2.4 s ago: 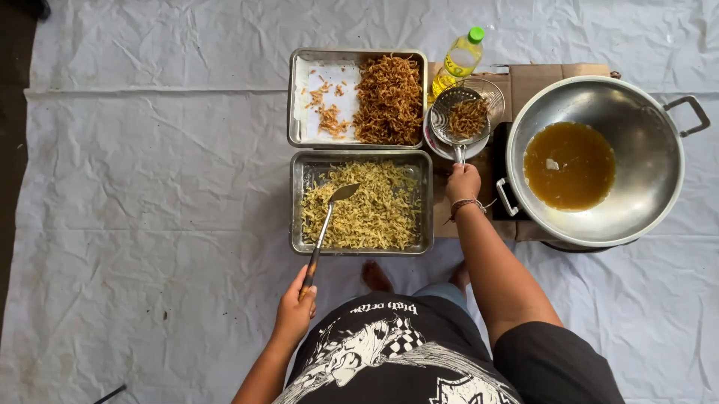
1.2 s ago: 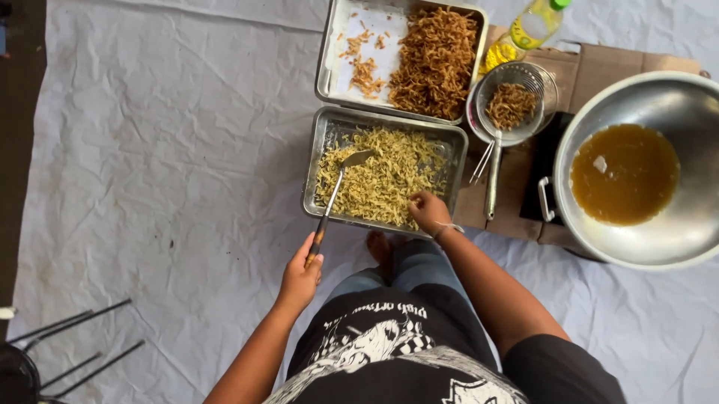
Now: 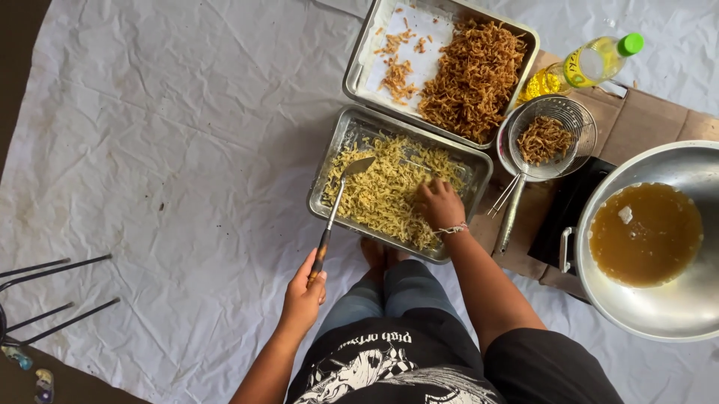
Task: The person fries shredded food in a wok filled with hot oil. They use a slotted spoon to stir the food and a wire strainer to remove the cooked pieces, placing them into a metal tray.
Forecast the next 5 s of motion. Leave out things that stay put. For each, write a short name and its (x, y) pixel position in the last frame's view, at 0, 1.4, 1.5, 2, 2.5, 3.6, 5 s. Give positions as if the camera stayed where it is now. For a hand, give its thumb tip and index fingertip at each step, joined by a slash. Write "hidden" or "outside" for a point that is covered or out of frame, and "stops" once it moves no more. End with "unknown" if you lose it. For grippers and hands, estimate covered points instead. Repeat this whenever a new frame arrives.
metal spatula with black handle: (336, 209) (341, 203) (345, 201) (360, 195) (383, 213) (394, 235) (397, 237)
handful of pale yellow shreds: hidden (427, 206) (432, 206) (647, 291) (608, 236) outside (626, 214)
left hand: (322, 274)/(314, 249) (320, 267)/(315, 242) (322, 265)/(317, 239) (337, 254)/(330, 227) (363, 273)/(357, 245) (379, 300)/(366, 270) (381, 300)/(371, 273)
right hand: (414, 206)/(419, 188) (429, 186)/(426, 191) (435, 188)/(431, 187) (660, 274)/(657, 274) (597, 241)/(605, 229) outside/(706, 266) (622, 205)/(615, 207)

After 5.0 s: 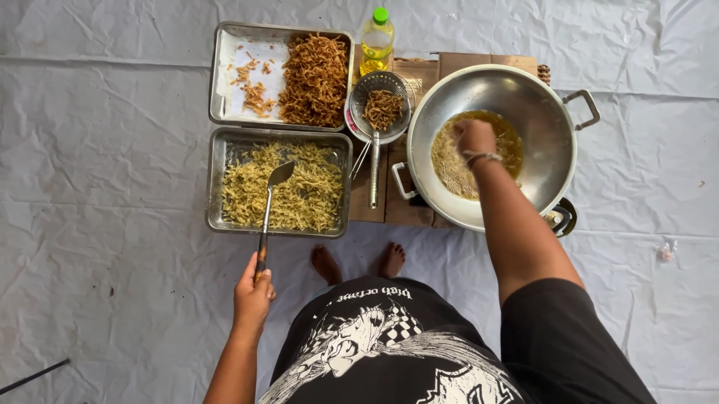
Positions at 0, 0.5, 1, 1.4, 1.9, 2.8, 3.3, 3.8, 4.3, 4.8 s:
metal spatula with black handle: (267, 213) (263, 211) (258, 209) (253, 208) (266, 180) (510, 173) (551, 201) (521, 212) (534, 232) (517, 213)
handful of pale yellow shreds: (460, 140) (476, 155) stops
left hand: (267, 271)/(256, 252) (259, 269)/(249, 250) (252, 267)/(243, 247) (245, 267)/(238, 246) (253, 246)/(248, 219) (296, 236)/(293, 223) (332, 214)/(332, 206) (301, 236)/(296, 218) (298, 244)/(282, 228) (314, 263)/(301, 241)
right hand: (456, 135)/(452, 139) (522, 152)/(517, 147) (478, 197)/(474, 196) (509, 155)/(508, 149) (295, 245)/(292, 246) (498, 237)/(509, 234) (531, 262)/(542, 248) (519, 271)/(528, 253) (566, 313)/(560, 278) (537, 275)/(536, 246)

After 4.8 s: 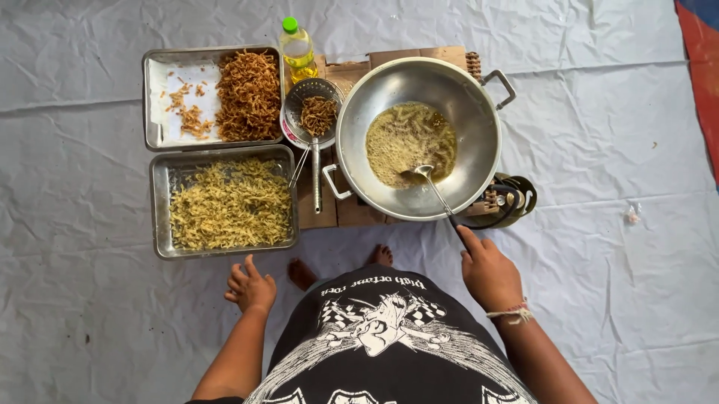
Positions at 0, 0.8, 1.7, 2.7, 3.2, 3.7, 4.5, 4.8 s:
metal spatula with black handle: (438, 196) (439, 151) (427, 148) (425, 216) (420, 219) (412, 200) (412, 196) (411, 191)
wire mesh strainer: (317, 112) (317, 112) (317, 112) (317, 112) (317, 112) (317, 114) (289, 118) (203, 107)
small batch of browned fried shreds: (318, 116) (318, 116) (318, 116) (318, 116) (318, 116) (317, 117) (291, 117) (200, 110)
left hand: (266, 277)/(250, 257) (275, 297)/(253, 287) (254, 298)/(232, 289) (284, 181)/(285, 180) (303, 172)/(300, 176) (303, 162)/(306, 170) (268, 168)/(271, 177) (201, 159)/(206, 169)
right hand: (465, 255)/(461, 226) (462, 201)/(460, 178) (451, 201)/(450, 180) (437, 278)/(442, 255) (431, 288)/(436, 265) (422, 259)/(433, 234) (419, 256)/(436, 228) (414, 255)/(427, 233)

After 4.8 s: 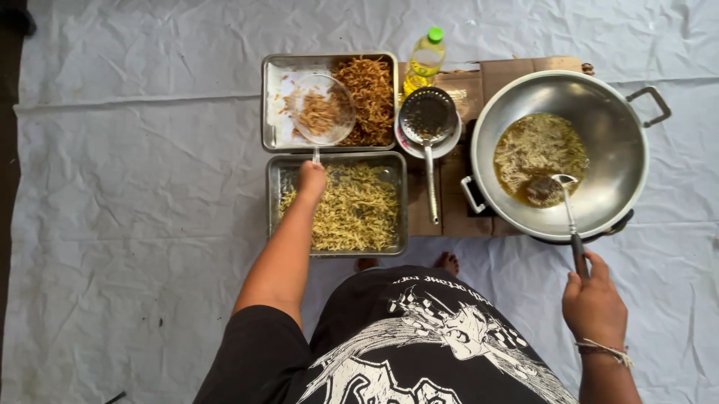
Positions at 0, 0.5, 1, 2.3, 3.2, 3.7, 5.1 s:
metal spatula with black handle: (568, 210) (558, 218) (552, 218) (543, 217) (539, 217) (537, 214) (555, 207)
wire mesh strainer: (321, 111) (283, 104) (285, 85) (285, 99) (278, 109) (259, 112) (427, 121)
small batch of browned fried shreds: (319, 113) (285, 107) (295, 99) stops
left hand: (318, 162)/(320, 171) (268, 160)/(265, 149) (262, 130)/(263, 123) (277, 150)/(275, 156) (275, 156)/(277, 161) (272, 168)/(282, 179) (402, 165)/(408, 176)
right hand: (573, 277)/(585, 254) (558, 286)/(572, 266) (550, 285)/(565, 266) (542, 285)/(555, 264) (538, 284)/(550, 264) (537, 283)/(549, 263) (570, 279)/(576, 255)

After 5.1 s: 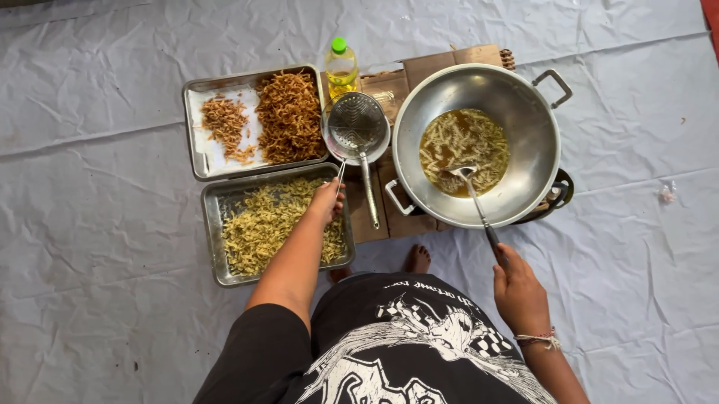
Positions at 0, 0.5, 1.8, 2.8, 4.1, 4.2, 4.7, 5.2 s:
metal spatula with black handle: (475, 202) (485, 191) (529, 171) (515, 191) (542, 178) (538, 185) (506, 209) (484, 212)
wire mesh strainer: (355, 129) (355, 132) (333, 149) (230, 245) (259, 246) (256, 247) (248, 252) (247, 242)
handful of pale yellow shreds: (464, 149) (466, 155) (465, 158) (462, 158) (462, 158) (462, 158) (460, 163) (467, 166)
left hand: (336, 177)/(344, 187) (318, 202)/(324, 208) (342, 201)/(349, 202) (258, 297)/(266, 300) (300, 287)/(309, 285) (299, 288)/(307, 286) (286, 295)/(294, 293) (279, 288)/(287, 288)
right hand: (497, 270)/(500, 246) (506, 251)/(509, 229) (562, 234)/(560, 211) (537, 243)/(536, 224) (575, 230)/(567, 214) (571, 235)/(563, 219) (547, 248)/(538, 235) (517, 251)/(512, 237)

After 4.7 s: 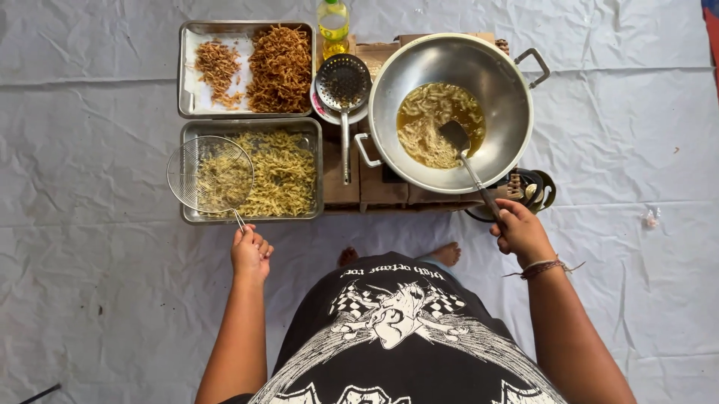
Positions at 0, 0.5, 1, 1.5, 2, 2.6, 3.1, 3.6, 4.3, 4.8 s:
metal spatula with black handle: (470, 171) (445, 166) (513, 126) (504, 115) (480, 122) (485, 152) (492, 169) (478, 182) (482, 164) (475, 145)
wire mesh strainer: (211, 176) (212, 167) (222, 165) (251, 173) (256, 176) (249, 178) (236, 175) (227, 168) (234, 161) (247, 169)
handful of pale yellow shreds: (435, 126) (437, 122) (441, 111) (447, 111) (449, 117) (450, 121) (445, 124) (444, 125) (449, 119) (446, 111)
left hand: (244, 227)/(252, 226) (238, 220)/(246, 221) (251, 214)/(259, 214) (279, 216)/(286, 217) (285, 220)/(291, 222) (274, 218)/(280, 225) (259, 216)/(266, 225) (246, 215)/(250, 223) (258, 206)/(263, 215) (275, 212)/(283, 220)
right hand: (502, 211)/(497, 201) (470, 205)/(470, 195) (516, 187)/(524, 171) (518, 173)/(521, 152) (505, 175)/(500, 151) (512, 207)/(508, 182) (524, 233)/(522, 208) (502, 246)/(502, 219) (519, 220)/(512, 197) (515, 195)/(508, 173)

